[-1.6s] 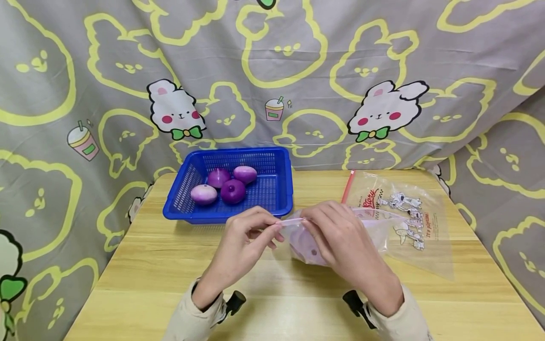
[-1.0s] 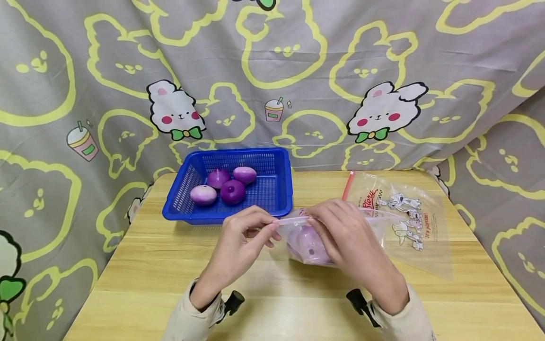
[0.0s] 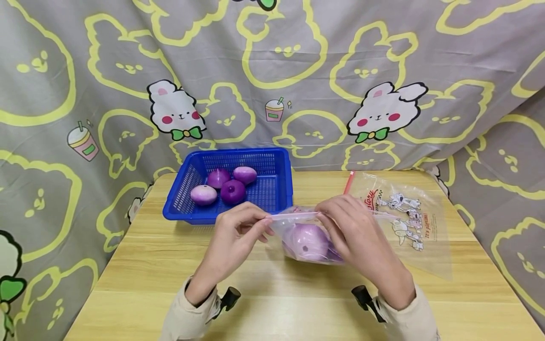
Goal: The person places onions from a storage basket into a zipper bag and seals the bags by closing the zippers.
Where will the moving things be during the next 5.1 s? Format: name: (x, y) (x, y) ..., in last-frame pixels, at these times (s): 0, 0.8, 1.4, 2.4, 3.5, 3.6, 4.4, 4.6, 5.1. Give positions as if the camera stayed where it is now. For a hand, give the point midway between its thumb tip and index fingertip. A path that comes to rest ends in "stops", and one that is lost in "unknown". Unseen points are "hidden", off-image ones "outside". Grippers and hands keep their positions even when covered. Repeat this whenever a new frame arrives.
pink-zipper bag of onions: (320, 239) (317, 237) (317, 235) (316, 232) (314, 229) (314, 228) (313, 224) (314, 223) (325, 225)
left hand: (273, 223) (268, 221) (265, 220) (258, 218) (251, 214) (250, 214) (248, 213) (248, 213) (253, 224)
right hand: (318, 217) (326, 213) (333, 210) (341, 206) (358, 199) (361, 199) (371, 194) (372, 193) (392, 185)

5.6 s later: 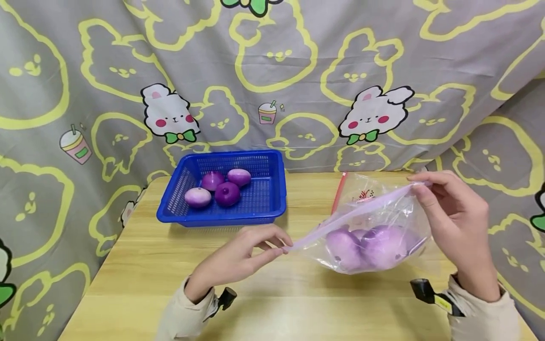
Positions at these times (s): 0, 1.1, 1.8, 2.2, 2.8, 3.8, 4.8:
pink-zipper bag of onions: (366, 237) (410, 236) (394, 234) (391, 228) hidden (400, 207) (400, 207)
red-zipper Toy Story bag: (375, 204) (364, 212) (339, 226) (339, 224) (346, 229) (341, 234) (345, 230)
left hand: (288, 251) (333, 263) (306, 287) (307, 286) (303, 289) (308, 309) (294, 271)
right hand: (419, 184) (402, 177) (371, 181) (379, 213) unknown

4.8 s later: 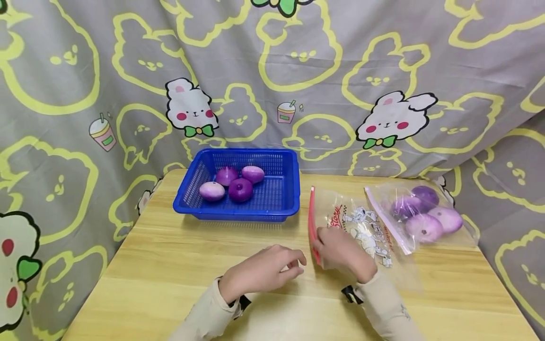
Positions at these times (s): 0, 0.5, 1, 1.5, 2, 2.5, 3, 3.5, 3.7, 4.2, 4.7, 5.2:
red-zipper Toy Story bag: (359, 233) (348, 226) (321, 239) (320, 256) (325, 261) (322, 260) (324, 247) (327, 252) (330, 248) (336, 243) (329, 238) (324, 248)
left hand: (306, 270) (308, 242) (314, 251) (316, 262) (318, 264) (316, 262) (299, 258) (327, 268) (323, 269) (314, 280) (291, 254) (281, 259)
right hand: (318, 247) (331, 241) (307, 250) (306, 237) (308, 244) (309, 243) (325, 239) (321, 238) (329, 236) (360, 221) (354, 217) (358, 230)

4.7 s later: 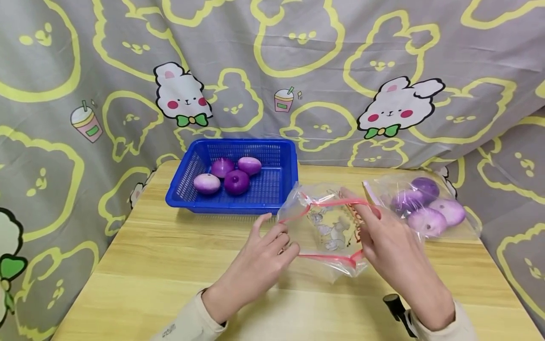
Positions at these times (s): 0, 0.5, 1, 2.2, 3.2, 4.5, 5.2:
red-zipper Toy Story bag: (329, 234) (324, 244) (331, 256) (329, 244) (336, 239) stops
left hand: (289, 250) (278, 255) (301, 274) (310, 299) (302, 253) (297, 240) (263, 202)
right hand: (356, 212) (359, 225) (352, 242) (346, 215) (351, 208) (357, 226) (360, 227)

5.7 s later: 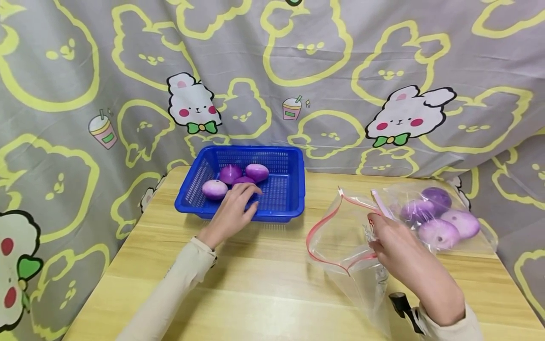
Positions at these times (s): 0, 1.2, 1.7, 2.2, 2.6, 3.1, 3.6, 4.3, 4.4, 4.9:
red-zipper Toy Story bag: (349, 254) (355, 256) (357, 256) (356, 259) (356, 260) stops
pale purple onion: (215, 189) (217, 189) (218, 188) (218, 189) (219, 188) (219, 185) (220, 179) (225, 178) stops
left hand: (258, 198) (224, 191) (218, 189) (220, 187) (221, 186) (218, 183) (219, 179) (225, 179) stops

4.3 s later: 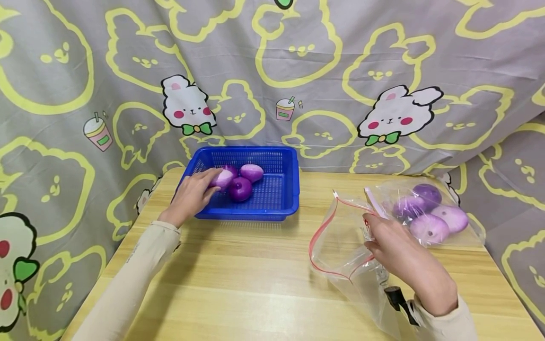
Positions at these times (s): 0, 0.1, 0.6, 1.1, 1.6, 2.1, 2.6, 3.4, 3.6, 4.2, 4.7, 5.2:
red-zipper Toy Story bag: (351, 259) (351, 259) (351, 259) (350, 260) (349, 260) (347, 260) (345, 261) (346, 266) (342, 265) (338, 259) (336, 256) (332, 252)
pale purple onion: (221, 178) (221, 178) (224, 180) (232, 183) (244, 188) (262, 198) (289, 219) (329, 245) (325, 241) (319, 244) (320, 243) (334, 252)
left hand: (221, 179) (221, 179) (224, 180) (230, 184) (242, 190) (260, 202) (287, 224) (326, 247) (323, 245) (317, 249) (316, 252) (317, 259)
right hand: (368, 239) (368, 239) (368, 241) (366, 241) (364, 241) (362, 239) (356, 237) (352, 232) (349, 231) (348, 244) (349, 243) (351, 239)

